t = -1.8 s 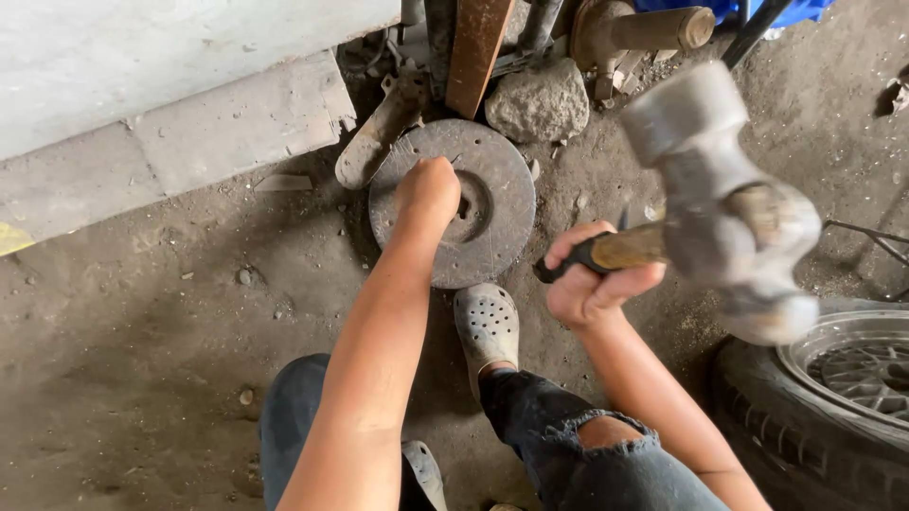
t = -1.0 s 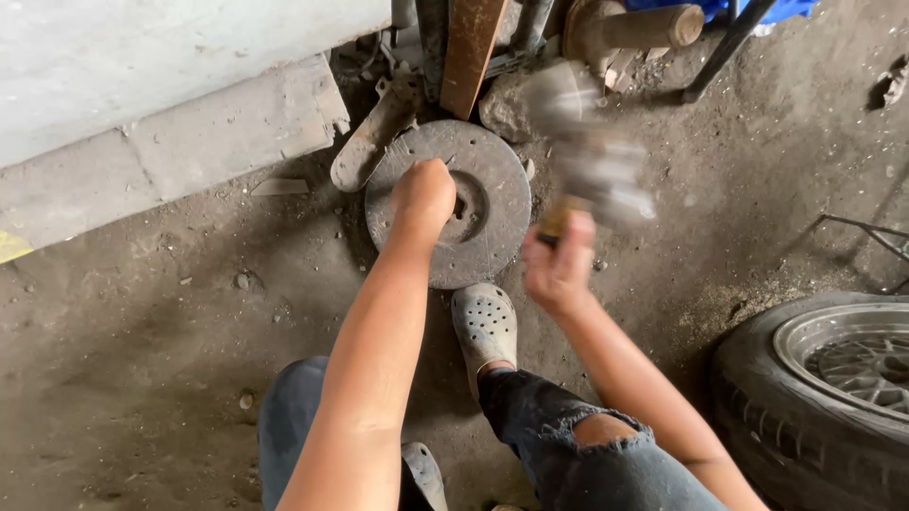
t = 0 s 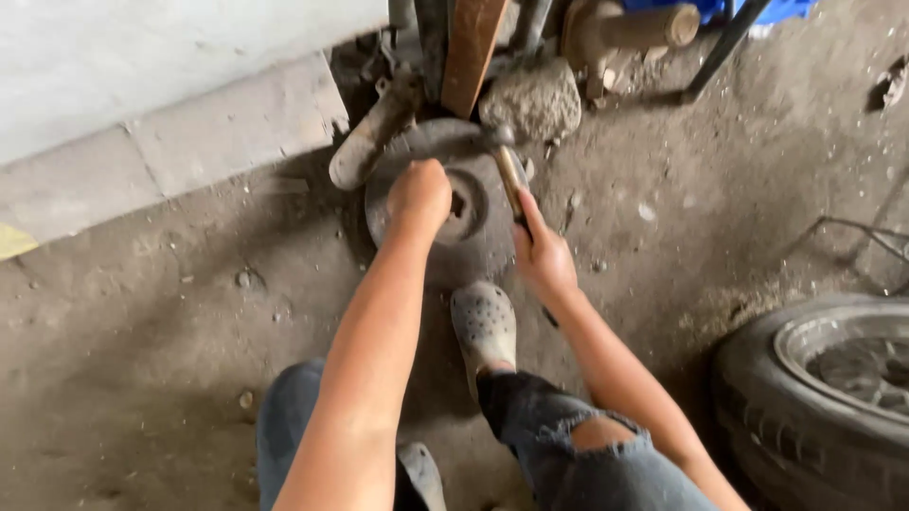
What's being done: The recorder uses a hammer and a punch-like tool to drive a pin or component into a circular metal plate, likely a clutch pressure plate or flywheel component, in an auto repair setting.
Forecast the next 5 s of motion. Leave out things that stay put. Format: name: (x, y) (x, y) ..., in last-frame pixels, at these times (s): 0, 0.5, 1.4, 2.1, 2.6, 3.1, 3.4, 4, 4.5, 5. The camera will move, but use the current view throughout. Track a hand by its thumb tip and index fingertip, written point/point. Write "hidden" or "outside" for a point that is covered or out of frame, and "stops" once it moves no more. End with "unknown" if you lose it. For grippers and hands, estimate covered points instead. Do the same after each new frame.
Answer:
ball-peen hammer with black-wrapped wooden handle: (513, 185) (518, 237) (519, 240) (519, 240) (519, 240) (519, 240) (518, 239) (515, 206) (496, 188) (493, 181)
thin metal punch-like tool with flattened tip: (451, 204) (459, 244) (475, 261) (491, 271) (518, 298) (487, 260) (453, 237) (431, 180) (432, 169) (437, 163)
left hand: (433, 188)/(433, 199) (463, 249)/(467, 238) (482, 263)/(470, 216) (500, 278)/(491, 260) (524, 298)/(519, 285) (497, 268)/(493, 252) (455, 246)/(456, 256) (427, 183)/(426, 203) (423, 183)/(427, 201) (425, 182)/(432, 193)
right hand: (516, 241)/(527, 200) (528, 271)/(538, 238) (491, 318)/(494, 341) (480, 310)/(477, 305) (483, 308)/(486, 298) (482, 293)/(481, 289) (510, 268)/(531, 237) (521, 251)/(535, 212) (510, 237)/(517, 197) (500, 231)/(508, 189)

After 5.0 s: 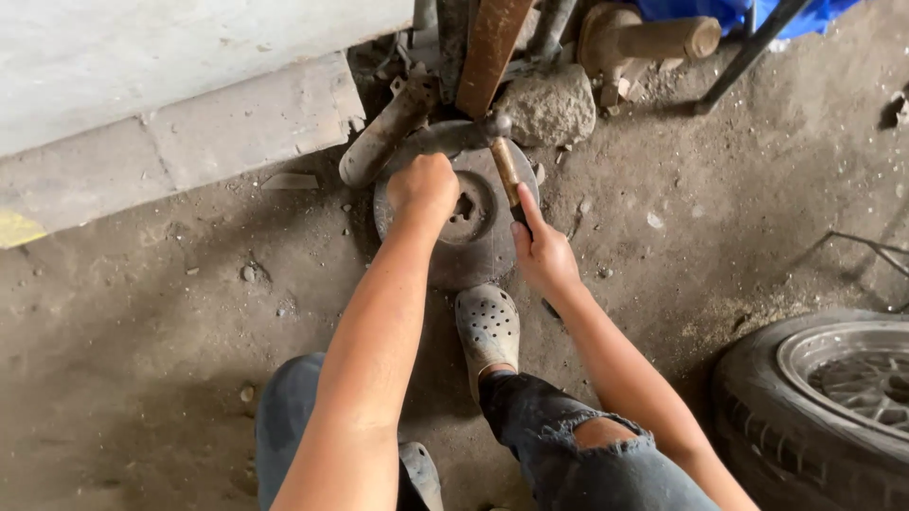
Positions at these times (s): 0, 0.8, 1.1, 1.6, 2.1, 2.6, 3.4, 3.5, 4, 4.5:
ball-peen hammer with black-wrapped wooden handle: (510, 180) (543, 178) (503, 188) (505, 190) (549, 192) (535, 194) (511, 235) stops
thin metal punch-like tool with flattened tip: (449, 159) (449, 164) (450, 165) (448, 165) (448, 163) (450, 165) (446, 277) (454, 285) (506, 278) (512, 298)
left hand: (437, 179)/(443, 191) (433, 180)/(440, 187) (435, 187)/(438, 193) (435, 181)/(439, 198) (433, 180)/(440, 186) (432, 183)/(438, 199) (431, 274)/(446, 303) (438, 280)/(453, 310) (493, 295)/(499, 287) (511, 305)/(517, 291)
right hand: (514, 233)/(524, 188) (534, 237)/(560, 195) (511, 244)/(518, 200) (516, 242)/(527, 201) (528, 234)/(545, 200) (522, 238)/(541, 203) (524, 263)/(541, 229) (525, 253)/(536, 224) (535, 260)/(532, 247) (522, 250)/(506, 242)

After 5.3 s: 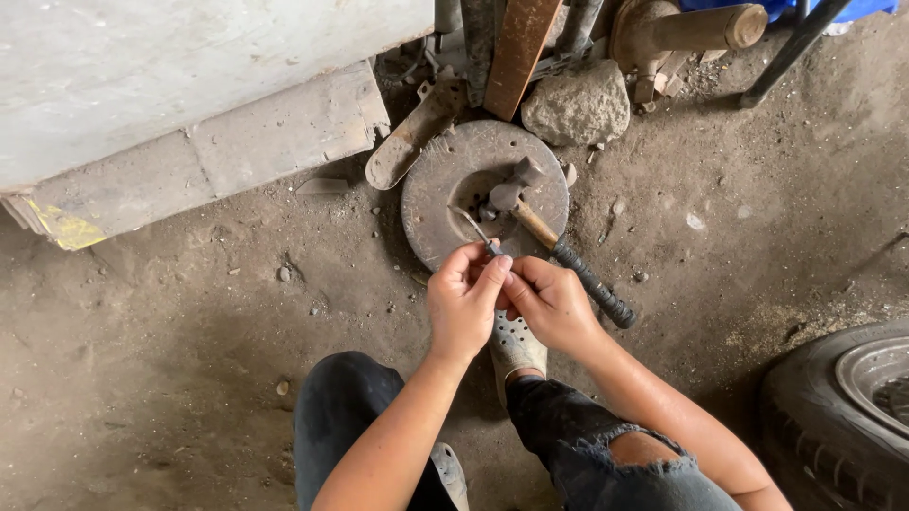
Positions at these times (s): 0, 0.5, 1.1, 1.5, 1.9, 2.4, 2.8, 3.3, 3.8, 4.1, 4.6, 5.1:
ball-peen hammer with black-wrapped wooden handle: (544, 234) (544, 234) (539, 224) (531, 217) (461, 247) (455, 254) (456, 250) (464, 253) (518, 234) (527, 238) (517, 245) (519, 286)
thin metal punch-like tool with flattened tip: (491, 250) (489, 245) (415, 237) (407, 245) (408, 245) (410, 245) (412, 244) (412, 250) (448, 240) (449, 240) (432, 230) (303, 452)
left hand: (503, 258)/(499, 249) (491, 251)/(497, 243) (423, 242)/(409, 237) (407, 253)/(399, 249) (404, 255)/(401, 257) (403, 254)/(404, 258) (405, 255)/(405, 256) (411, 257)/(405, 256) (452, 248)/(454, 245) (451, 244)/(456, 242) (440, 245)/(436, 233) (298, 486)/(308, 458)
right hand: (503, 276)/(503, 284) (512, 275)/(511, 303) (529, 250)/(545, 216) (540, 239)/(544, 215) (473, 263)/(464, 230) (470, 270)/(456, 237) (468, 266)/(457, 233) (475, 270)/(464, 238) (519, 250)/(520, 227) (523, 253)/(529, 225) (520, 267)/(517, 239) (312, 433)/(324, 410)

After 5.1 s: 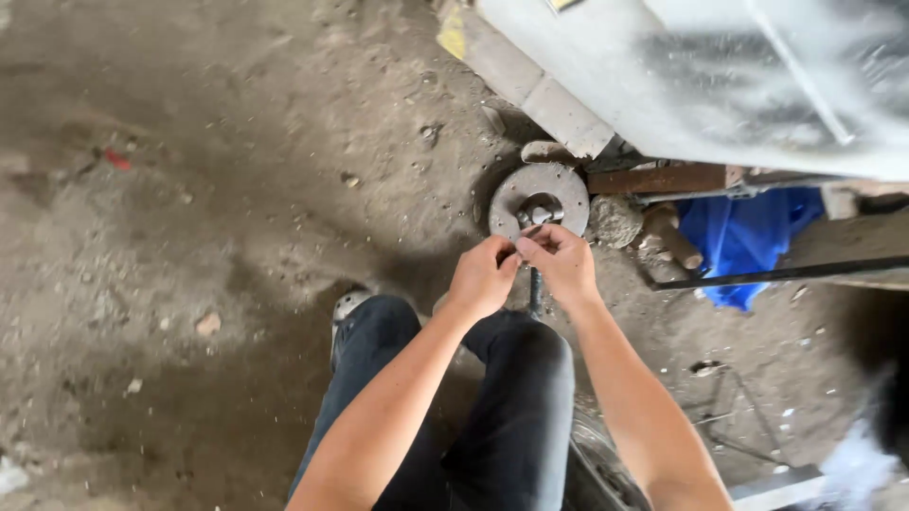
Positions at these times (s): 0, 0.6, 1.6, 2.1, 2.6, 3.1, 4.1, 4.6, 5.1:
thin metal punch-like tool with flattened tip: (511, 248) (367, 412) hidden hidden hidden hidden hidden hidden hidden
left hand: (519, 259)/(514, 253) (323, 493)/(332, 472) unknown
right hand: (523, 246)/(524, 241) (423, 335)/(429, 329) unknown

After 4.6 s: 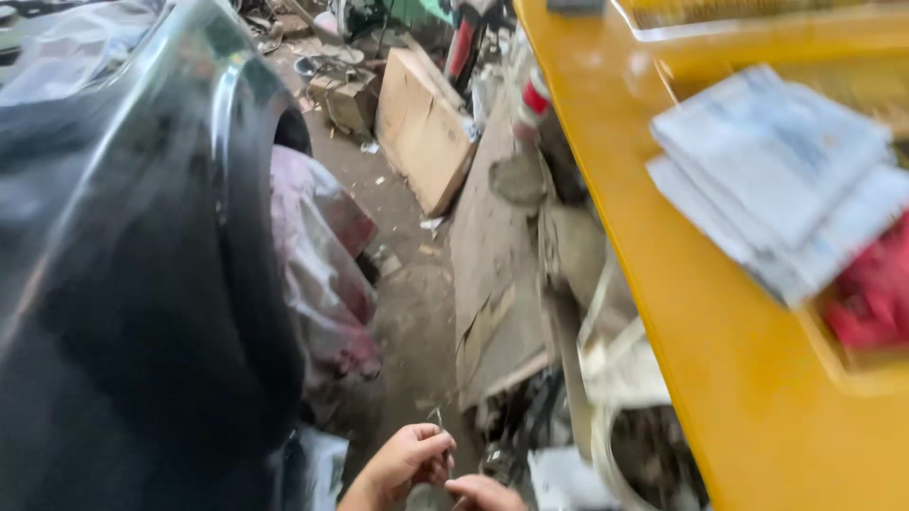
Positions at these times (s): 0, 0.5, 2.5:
thin metal punch-like tool with flattened tip: (446, 451) (438, 216) (372, 29)
left hand: (443, 428)/(445, 438) (443, 210)/(446, 218) (374, 27)/(374, 33)
right hand: (467, 505)/(455, 482) (486, 289)/(487, 283) outside

